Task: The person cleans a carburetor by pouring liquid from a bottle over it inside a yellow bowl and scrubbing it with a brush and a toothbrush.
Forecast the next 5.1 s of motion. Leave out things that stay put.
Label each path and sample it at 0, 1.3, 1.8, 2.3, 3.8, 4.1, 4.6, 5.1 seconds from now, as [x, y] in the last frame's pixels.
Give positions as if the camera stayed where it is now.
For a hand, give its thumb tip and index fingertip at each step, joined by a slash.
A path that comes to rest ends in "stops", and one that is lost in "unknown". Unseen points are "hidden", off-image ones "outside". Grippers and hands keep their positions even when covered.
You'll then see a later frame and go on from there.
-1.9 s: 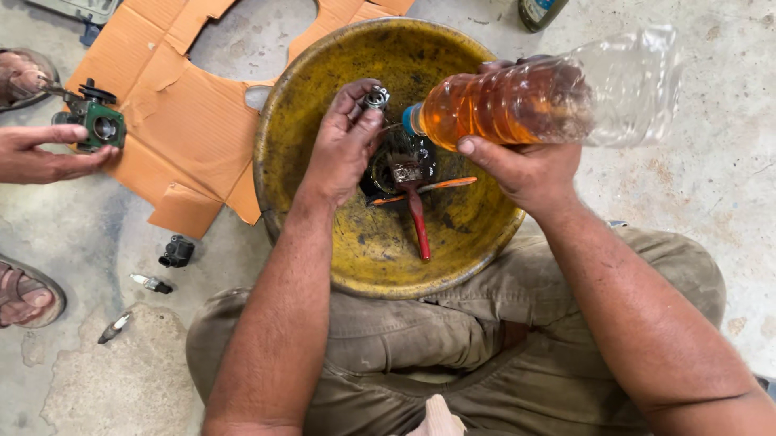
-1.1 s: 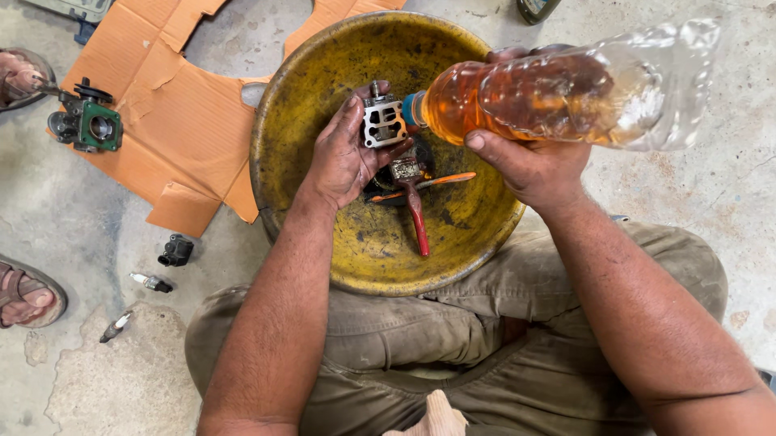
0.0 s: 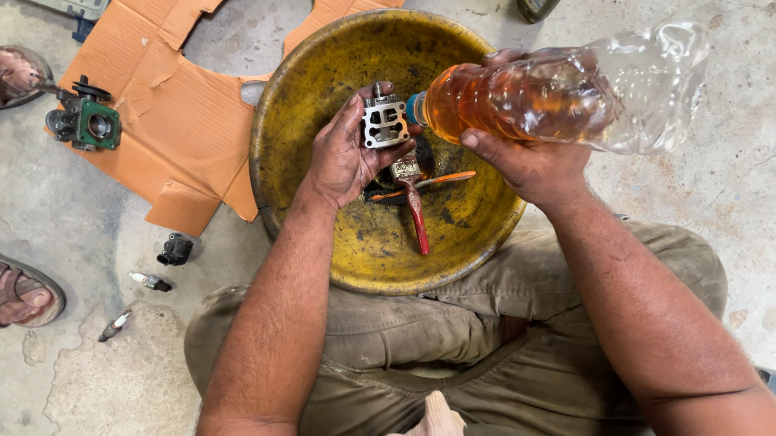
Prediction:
silver metal carburetor part: [384, 122] [384, 132] [394, 134] [393, 135] [387, 135] [390, 134] stops
clear bottle of orange liquid with blue cap: [552, 99] [597, 50] [606, 37] stops
left hand: [352, 95]/[389, 88] [367, 96]/[390, 104] [384, 102]/[400, 105] [393, 100]/[400, 105] [400, 161]/[383, 111] stops
right hand: [469, 139]/[511, 76] [643, 25]/[585, 32] [672, 6]/[602, 26] [668, 27]/[612, 50] [414, 142]/[422, 136] [417, 127]/[430, 145] [418, 136]/[425, 127] [417, 138]/[426, 142]

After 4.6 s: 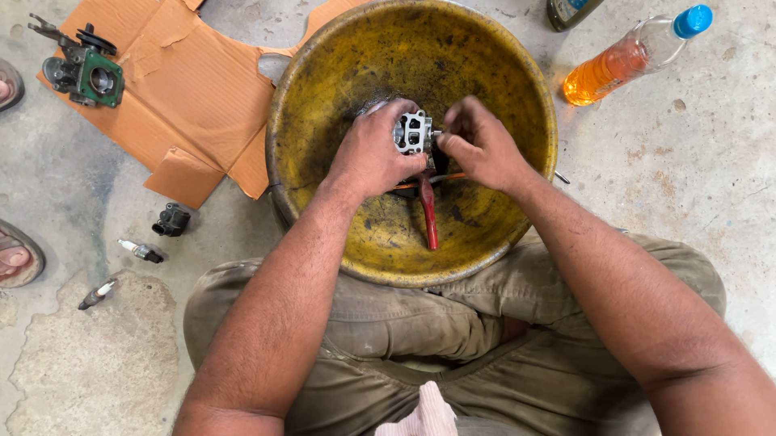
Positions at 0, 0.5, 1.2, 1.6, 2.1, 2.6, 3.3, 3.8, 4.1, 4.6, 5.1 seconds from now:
right hand: [440, 138]/[447, 130] [438, 140]/[445, 145] [441, 140]/[442, 133] [440, 133]/[439, 148] [437, 135]/[442, 151] [437, 137]/[449, 142] [439, 142]/[446, 139] [438, 139]/[449, 133] [438, 141]/[447, 132] [438, 139]/[448, 129] [443, 134]/[448, 142]

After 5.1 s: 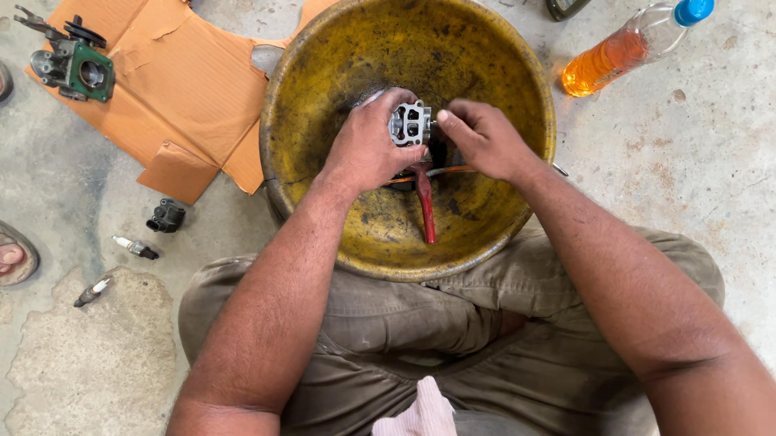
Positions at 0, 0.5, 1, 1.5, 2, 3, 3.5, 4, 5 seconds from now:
right hand: [441, 123]/[446, 131] [438, 134]/[444, 124] [436, 121]/[441, 133] [439, 138]/[444, 118] [437, 124]/[437, 141] [436, 123]/[436, 140] [440, 125]/[443, 129] [437, 130]/[446, 139] [464, 226]/[486, 220]

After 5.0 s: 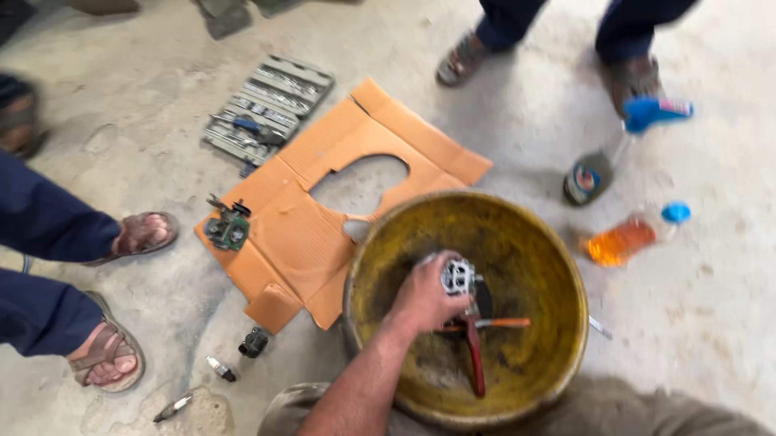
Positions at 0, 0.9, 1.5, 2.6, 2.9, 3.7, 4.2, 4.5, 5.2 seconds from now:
right hand: [497, 356]/[515, 352] [493, 272]/[499, 273] [475, 274]/[478, 285] [470, 279]/[476, 287] [476, 282]/[480, 285] [477, 278]/[476, 274] [471, 280]/[481, 281] [474, 276]/[484, 288] [480, 267]/[486, 289]

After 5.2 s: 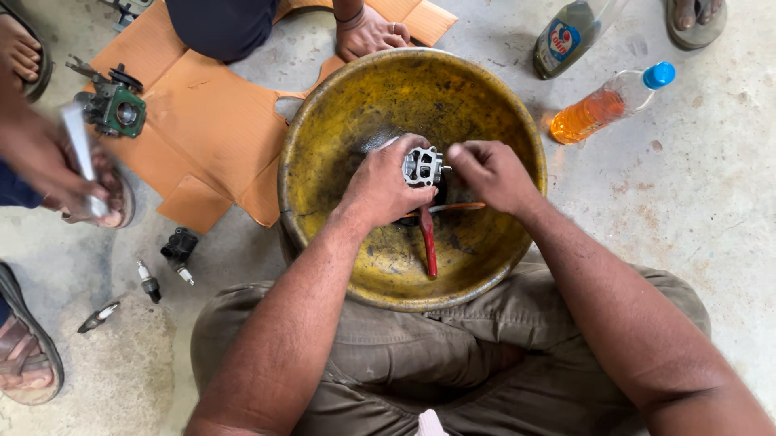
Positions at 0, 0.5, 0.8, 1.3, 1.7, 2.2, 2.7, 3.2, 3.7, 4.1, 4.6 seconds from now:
silver metal carburetor part: [422, 167] [422, 163] [426, 166] [441, 148] [427, 164] [414, 156] [416, 156] [389, 139] [392, 142] [390, 138] [399, 124]
orange toothbrush: [438, 208] [438, 208] [438, 208] [438, 208] [438, 208] [438, 208] [458, 222] [479, 147] [440, 155] [450, 153] [438, 162]
left hand: [430, 192]/[422, 144] [440, 189]/[426, 141] [439, 188]/[425, 148] [432, 152]/[416, 127] [408, 126]/[417, 142] [431, 159]/[424, 146] [426, 175]/[417, 129] [375, 120]/[397, 101] [380, 116]/[400, 111] [422, 172]/[403, 123] [401, 149]/[395, 104]
right hand: [452, 152]/[457, 177] [450, 158]/[460, 172] [453, 156]/[458, 173] [463, 148]/[453, 143] [450, 160]/[437, 148] [451, 200]/[443, 183] [483, 222]/[465, 214] [492, 165]/[497, 167] [447, 168]/[451, 159] [463, 168]/[462, 155] [444, 168]/[439, 184]

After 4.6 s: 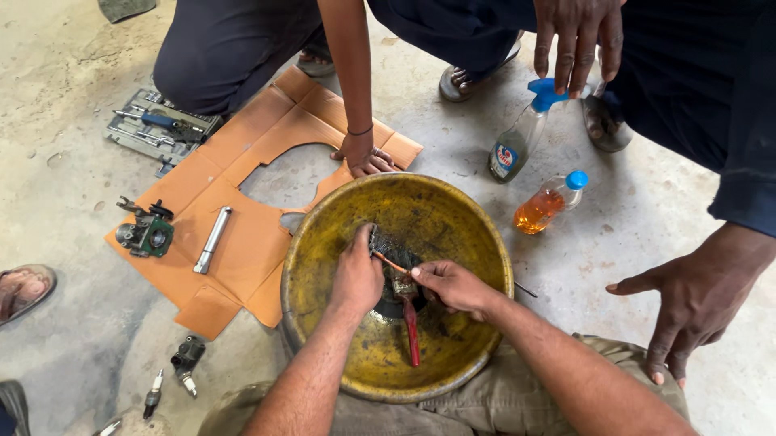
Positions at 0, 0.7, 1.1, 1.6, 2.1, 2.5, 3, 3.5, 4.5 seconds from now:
silver metal carburetor part: [371, 240] [372, 253] [367, 235] [369, 247] [364, 254] [354, 240] stops
orange toothbrush: [400, 268] [401, 273] [394, 259] [393, 269] [389, 260] [402, 255] stops
left hand: [375, 259]/[365, 225] [375, 272]/[367, 241] [374, 253]/[365, 222] [371, 266]/[365, 231] [368, 269]/[357, 239] [374, 255]/[362, 224] [375, 259]/[364, 230] [377, 261]/[367, 232] [375, 260]/[362, 227]
right hand: [413, 270]/[412, 285] [410, 275]/[411, 284] [405, 259]/[406, 269] [403, 271]/[409, 276] [401, 266]/[413, 258] [414, 255]/[418, 270] [407, 261]/[421, 259] [406, 256]/[422, 255] [411, 255]/[427, 261]

